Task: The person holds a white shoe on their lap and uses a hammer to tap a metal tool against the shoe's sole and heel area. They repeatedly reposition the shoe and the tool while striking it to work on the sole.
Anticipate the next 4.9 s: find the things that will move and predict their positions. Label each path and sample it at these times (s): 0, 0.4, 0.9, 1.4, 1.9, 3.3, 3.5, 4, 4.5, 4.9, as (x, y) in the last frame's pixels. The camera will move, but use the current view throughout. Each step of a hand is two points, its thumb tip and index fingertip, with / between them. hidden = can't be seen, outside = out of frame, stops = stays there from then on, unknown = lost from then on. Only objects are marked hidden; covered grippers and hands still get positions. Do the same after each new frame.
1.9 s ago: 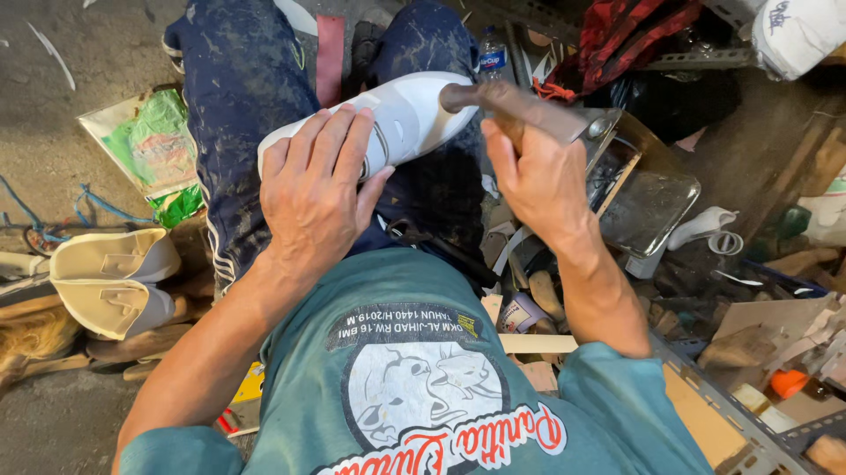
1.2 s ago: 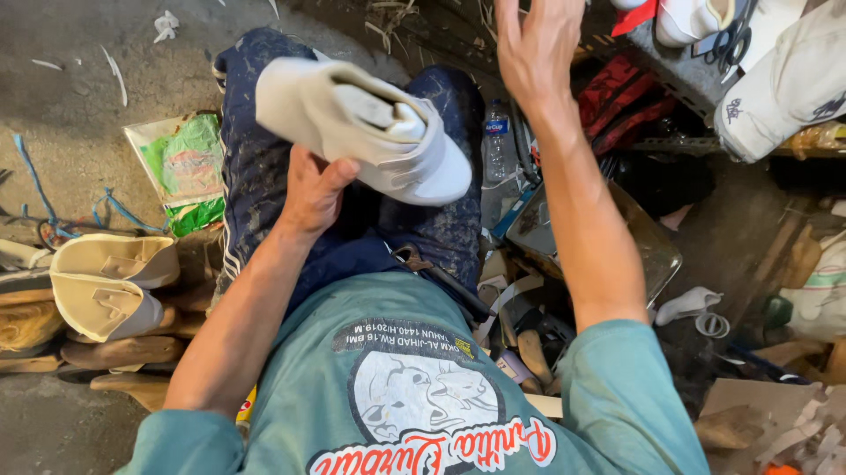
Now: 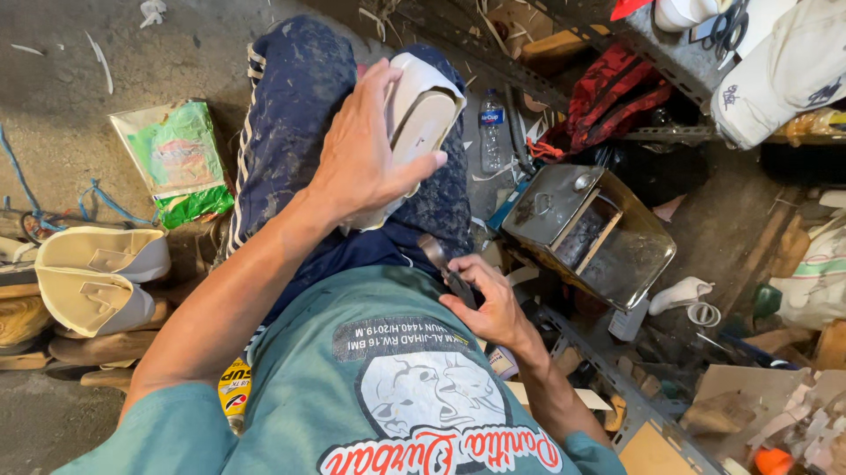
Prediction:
white shoe with velcro straps: (410, 132) (414, 139) (417, 198) (428, 149) (385, 105) (406, 116) (402, 123) (409, 147) stops
metal pincers with dark handles: (449, 274) (466, 253) (485, 286) (479, 229) (432, 183) (451, 226) stops
left hand: (441, 169)/(397, 81) (428, 194)/(423, 97) (410, 225)/(448, 184) (441, 185)/(434, 105) (403, 156)/(357, 37) (403, 158)/(394, 61) (401, 164)/(407, 75) (416, 164)/(430, 115) (414, 164)/(435, 123) (411, 163)/(433, 122)
right hand: (444, 304)/(458, 294) (461, 279)/(441, 253) (489, 321)/(470, 302) (473, 263)/(460, 252) (425, 197)/(421, 200) outside outside (446, 166)/(459, 156) stops

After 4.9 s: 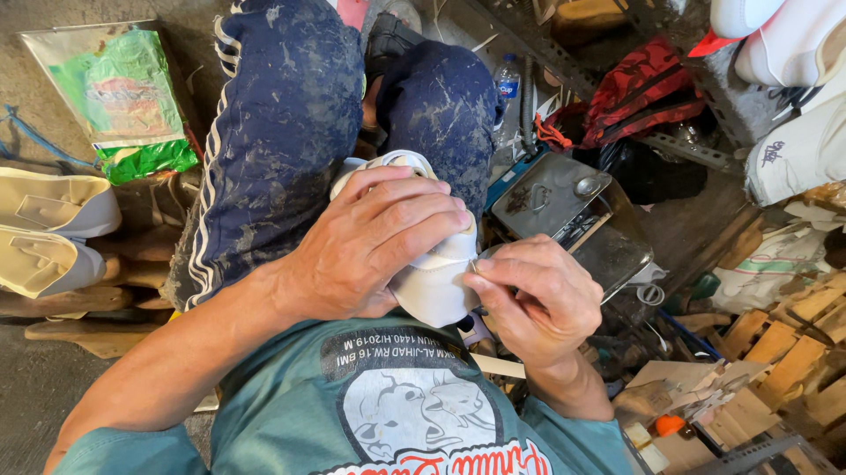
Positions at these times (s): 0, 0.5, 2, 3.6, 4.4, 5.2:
white shoe with velcro straps: (426, 253) (425, 254) (402, 223) (367, 207) (416, 237) (409, 196)
metal pincers with dark handles: (455, 291) (455, 291) (455, 291) (455, 291) (449, 308) (490, 300)
left hand: (431, 275)/(464, 228) (428, 272)/(462, 228) (406, 256)/(412, 167) (311, 267)/(245, 187) (384, 248)/(436, 174) (368, 279)/(385, 181)

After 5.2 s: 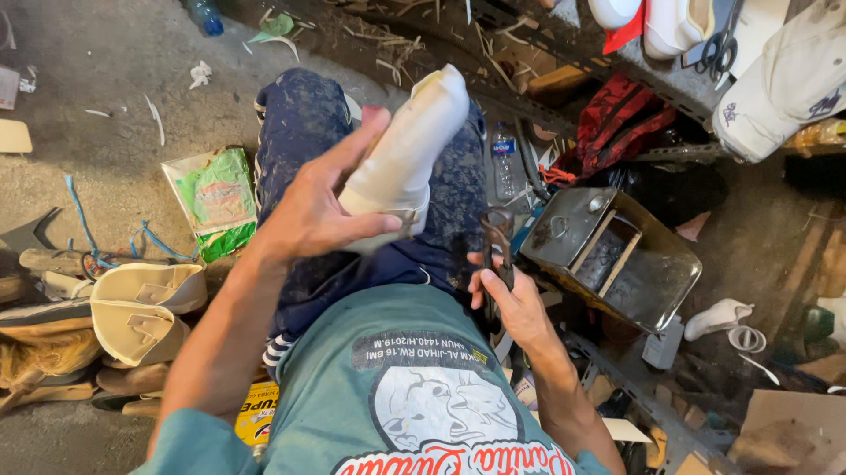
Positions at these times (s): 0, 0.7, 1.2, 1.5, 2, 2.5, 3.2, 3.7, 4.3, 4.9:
white shoe with velcro straps: (403, 156) (391, 145) (386, 163) (376, 166) (379, 171) (405, 146) (434, 131) (436, 133) (406, 154) (393, 166)
metal pincers with dark handles: (497, 256) (509, 216) (498, 216) (502, 214) (495, 228) (494, 191) (496, 179) (490, 186) (485, 211) (486, 214)
left hand: (386, 233)/(384, 145) (471, 140)/(453, 148) (444, 199)/(463, 154) (441, 200)/(458, 154) (436, 200)/(460, 159) (455, 177)/(477, 135) (462, 156)/(482, 120) (464, 157)/(483, 123) (454, 194)/(483, 154) (475, 176)/(463, 162)
right hand: (485, 279)/(470, 274) (500, 245)/(482, 241) (495, 247)/(490, 227) (507, 252)/(506, 231) (497, 259)/(496, 235) (492, 227)/(489, 227) (496, 211)/(491, 213) (488, 209)/(485, 196) (488, 243)/(485, 241) (484, 239)/(476, 247)

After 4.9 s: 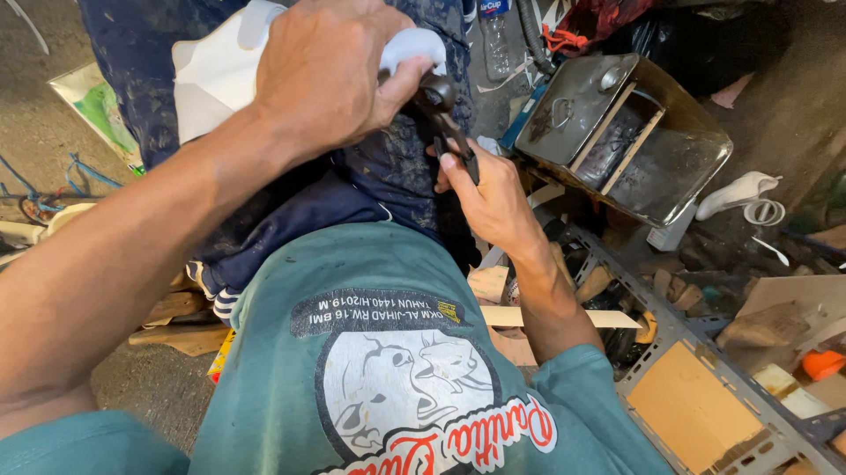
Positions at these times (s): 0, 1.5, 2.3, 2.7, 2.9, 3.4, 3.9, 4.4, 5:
white shoe with velcro straps: (297, 69) (280, 51) (275, 25) (303, 47) (288, 51) (289, 50) (289, 50) (292, 51) (285, 50)
metal pincers with dark handles: (447, 127) (479, 113) (481, 105) (480, 118) (484, 114) (481, 109) stops
left hand: (424, 70)/(406, 48) (269, 108)/(313, 43) (228, 168)/outside (237, 26)/outside (211, 19)/outside (210, 19)/outside (213, 22)/outside (218, 26)/outside (217, 28)/outside
right hand: (448, 162)/(441, 169) (463, 123)/(456, 108) (468, 121)/(462, 106) stops

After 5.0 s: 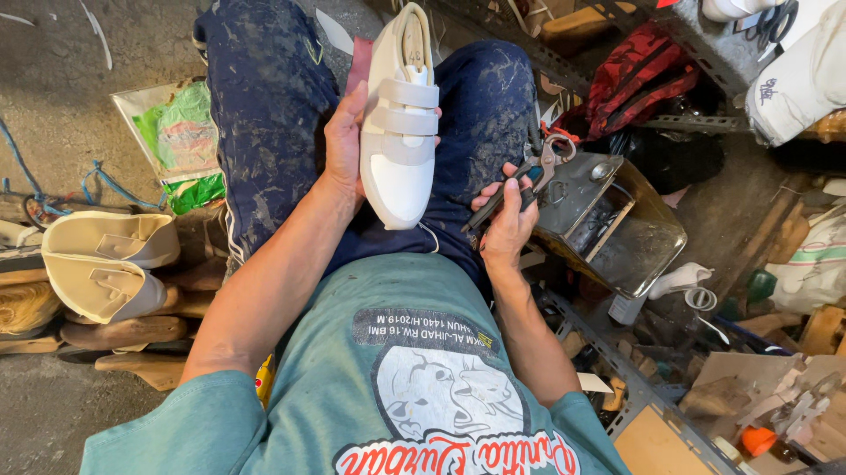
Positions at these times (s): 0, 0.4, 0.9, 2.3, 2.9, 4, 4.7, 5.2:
white shoe with velcro straps: (400, 116) (444, 135) (402, 83) (409, 147) (395, 105) (400, 104) (408, 110) (409, 131)
metal pincers with dark handles: (526, 179) (512, 179) (499, 184) (518, 179) (495, 181) (489, 177) (509, 158) (488, 190)
left hand: (365, 93)/(415, 80) (369, 179)/(415, 195) (423, 175)/(380, 77) (372, 162)/(440, 136) (425, 155)/(445, 87) (465, 132)/(474, 88) (468, 129)/(480, 100) (480, 152)/(480, 121)
right hand: (516, 189)/(507, 175) (500, 193)/(492, 184) (486, 197)/(475, 182) (510, 187)/(501, 174) (502, 214)/(500, 198) (501, 210)/(492, 182) (521, 180)/(526, 164) (503, 215)/(513, 200)

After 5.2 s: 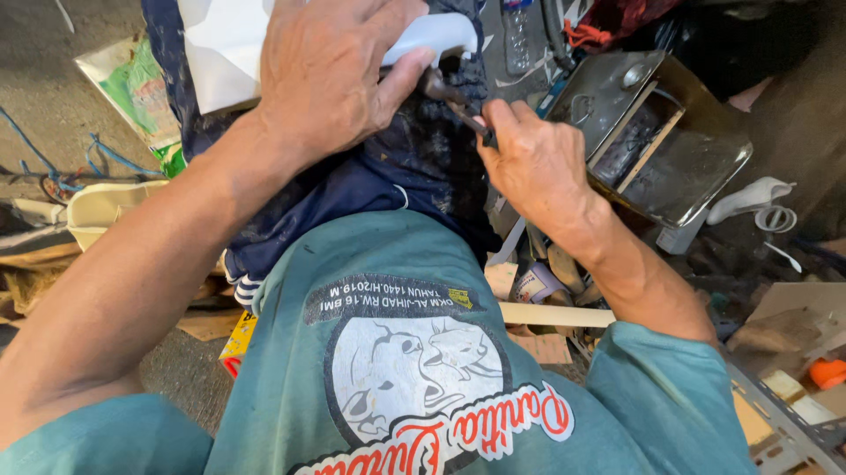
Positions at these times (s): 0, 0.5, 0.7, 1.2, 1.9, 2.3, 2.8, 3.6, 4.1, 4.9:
white shoe with velcro straps: (324, 46) (328, 24) (340, 20) (347, 47) (351, 49) (327, 44) (337, 30) (355, 38) (360, 22) (314, 71)
cobbler's hammer with wooden handle: hidden hidden hidden hidden hidden hidden hidden (561, 58) (520, 38) (529, 108)
metal pincers with dark handles: (465, 113) (478, 84) (484, 74) (472, 124) (467, 129) (424, 193) stops
left hand: (425, 62)/(419, 17) (424, 39)/outside (428, 40)/outside (443, 68)/(442, 25) (455, 84)/(448, 39) (447, 56)/(423, 27) (384, 59)/outside (394, 58)/outside (401, 51)/outside (425, 95)/(383, 45)
right hand: (485, 143)/(494, 122) (484, 119)/(485, 103) (494, 110)/(502, 123) (477, 139)/(487, 142) (468, 153)/(476, 159) (479, 87)/(472, 46) unknown

